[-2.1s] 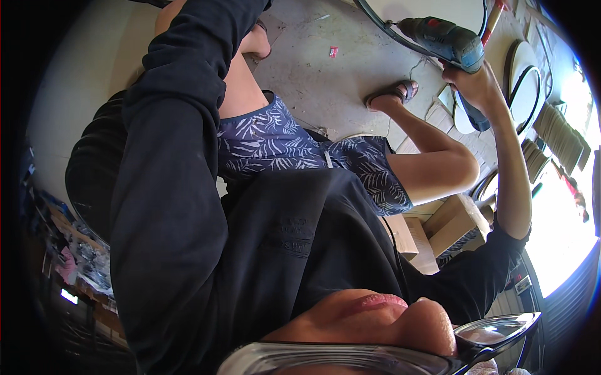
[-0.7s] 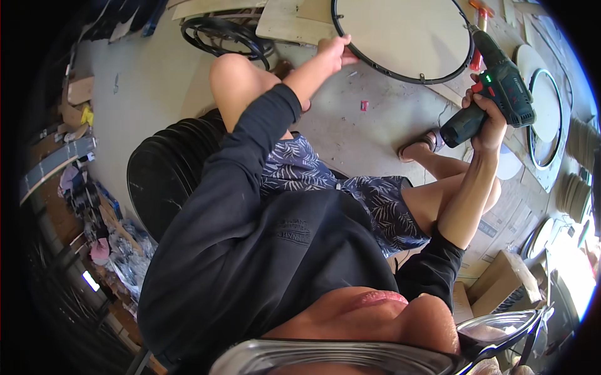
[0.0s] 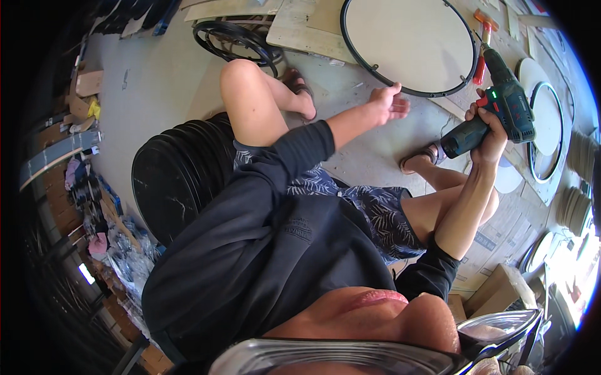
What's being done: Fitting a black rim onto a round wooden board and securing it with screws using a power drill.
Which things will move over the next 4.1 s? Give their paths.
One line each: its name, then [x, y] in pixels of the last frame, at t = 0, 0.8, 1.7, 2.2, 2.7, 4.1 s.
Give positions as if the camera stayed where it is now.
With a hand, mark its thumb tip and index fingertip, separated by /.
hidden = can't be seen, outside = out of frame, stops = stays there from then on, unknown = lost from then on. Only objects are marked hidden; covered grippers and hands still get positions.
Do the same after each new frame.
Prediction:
teal cordless drill: [505, 105] [513, 110] [508, 112] [472, 98] hidden [460, 103]
round board with black rim and black face: [409, 39] [412, 45] [412, 45] [412, 45] [412, 45] [400, 58]
left hand: [398, 86]/[400, 97] outside outside [399, 23]/[403, 23] [401, 29]/[407, 30] [370, 25]/[367, 22]
right hand: [481, 110]/[478, 89] [490, 111]/[484, 94] [480, 108]/[477, 92] [449, 113]/[444, 90] unknown

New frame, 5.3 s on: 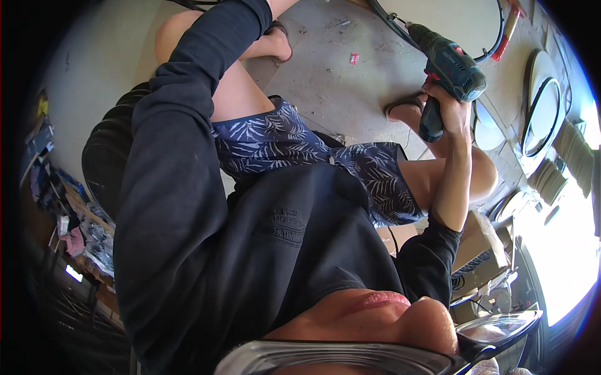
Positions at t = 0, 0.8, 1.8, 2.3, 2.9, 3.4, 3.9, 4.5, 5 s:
teal cordless drill: [451, 67] [459, 37] [455, 30] [511, 84] [528, 100] [530, 99] [528, 89] [506, 83] [498, 74]
round board with black rim and black face: [446, 17] [429, 5] outside outside [502, 29] [510, 27] stops
right hand: [431, 88]/[429, 80] [451, 63]/[454, 56] [452, 63]/[453, 53] [485, 92]/[481, 68] [502, 98]/[502, 73] [508, 95]/[501, 68] [511, 97]/[503, 70] [480, 89]/[473, 56] [465, 79]/[463, 50]

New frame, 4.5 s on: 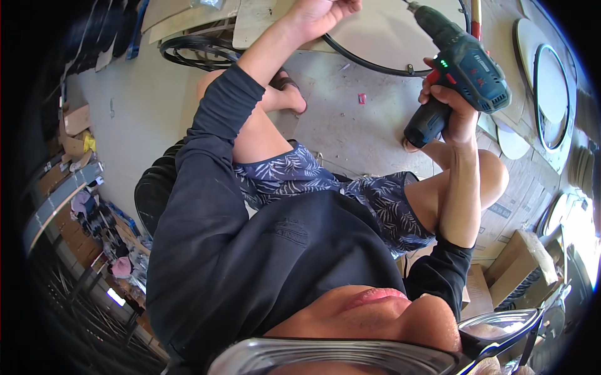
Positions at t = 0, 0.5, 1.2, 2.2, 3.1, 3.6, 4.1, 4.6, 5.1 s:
teal cordless drill: [465, 70] [452, 65] [441, 75] [389, 15] outside outside outside outside [504, 80]
round board with black rim and black face: [390, 28] [390, 28] [390, 28] [357, 24] [349, 29] [353, 25] [359, 22] [372, 15] [392, 13]
left hand: outside outside [363, 1]/[371, 6] [334, 16]/[335, 16] [336, 18]/[336, 17] [339, 16]/[340, 17] [340, 16]/[340, 17] [338, 15]/[338, 15] outside
right hand: [436, 89]/[427, 60] [419, 86]/[413, 60] [418, 91]/[423, 73] [391, 44]/[387, 34] [375, 24]/[373, 19] [370, 1]/[376, 3] outside [437, 19]/[431, 10] [502, 94]/[513, 86]

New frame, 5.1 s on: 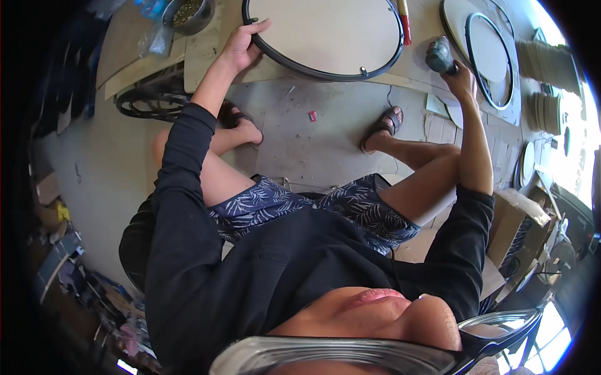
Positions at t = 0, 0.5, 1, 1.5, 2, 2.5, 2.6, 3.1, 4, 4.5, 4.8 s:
round board with black rim and black face: [324, 26] [309, 14] outside [325, 19] [343, 16] [340, 40] [349, 47] [276, 89] [194, 187] [156, 295] [163, 273]
left hand: [266, 21]/[272, 20] [240, 13]/[246, 5] [228, 6]/outside outside outside outside outside [157, 139]/[166, 115] [121, 333]/[116, 310] [173, 356]/[166, 345] [179, 331]/[174, 320]
right hand: [442, 72]/[451, 61] [443, 62]/[458, 46] [464, 20]/[423, 0] [442, 23]/[431, 18] [460, 24]/[442, 21] [472, 32]/[456, 22] [471, 32]/[458, 22] [428, 2]/[412, 4] [294, 92]/[275, 81] [329, 35]/[325, 21] [340, 34]/[340, 21]

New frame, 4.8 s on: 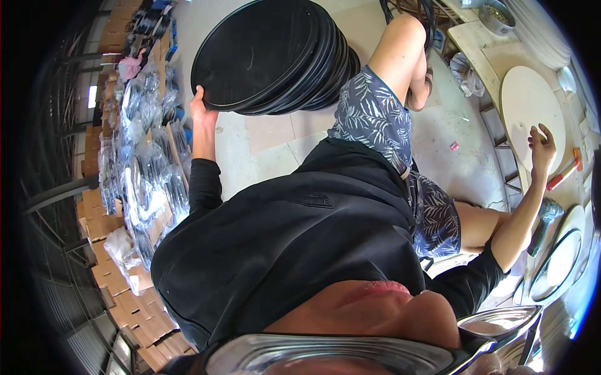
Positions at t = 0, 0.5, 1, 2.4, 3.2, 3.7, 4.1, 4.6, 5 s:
round board with black rim and black face: [255, 54] [267, 52] [322, 1] stops
round light wooden board: hidden hidden hidden [542, 98] [518, 120] [515, 116] [523, 118] stops
black ring rim with tabs: [556, 265] [556, 265] [556, 265] [556, 265] [557, 267] [562, 292] hidden [531, 116] [522, 115]
left hand: [199, 85]/[208, 78] [215, 81]/[217, 97] outside [510, 36]/[513, 39] [496, 75]/[491, 73] [500, 70]/[490, 61] [522, 71]/[516, 72] [508, 54]/[507, 62] [500, 62]/[496, 66]
right hand: [533, 128]/[537, 126] [534, 142]/[539, 139] [542, 192]/[545, 193] [564, 176]/[554, 168] [553, 239]/[555, 246] [573, 292]/[570, 297] unknown

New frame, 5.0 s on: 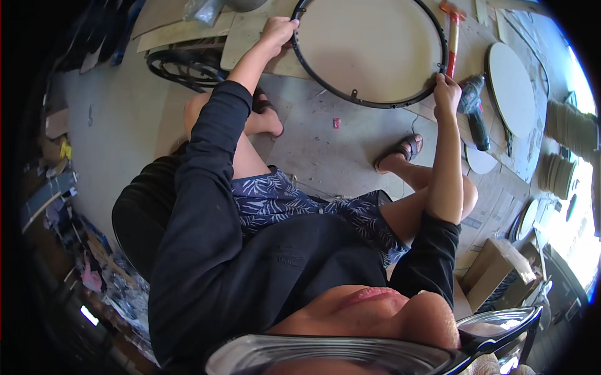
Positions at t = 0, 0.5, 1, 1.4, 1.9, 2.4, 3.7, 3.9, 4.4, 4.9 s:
black ring rim with tabs: [369, 45] [375, 51] [372, 51] [374, 49] [375, 48] [371, 62] [373, 47] [378, 50] [383, 55] [376, 51]
left hand: [301, 20]/[301, 29] [300, 25]/[298, 34] [297, 24]/[297, 27] [302, 20]/[300, 23] [306, 14]/[306, 22] [304, 14]/[306, 21] outside outside [316, 5]/[310, 11] outside

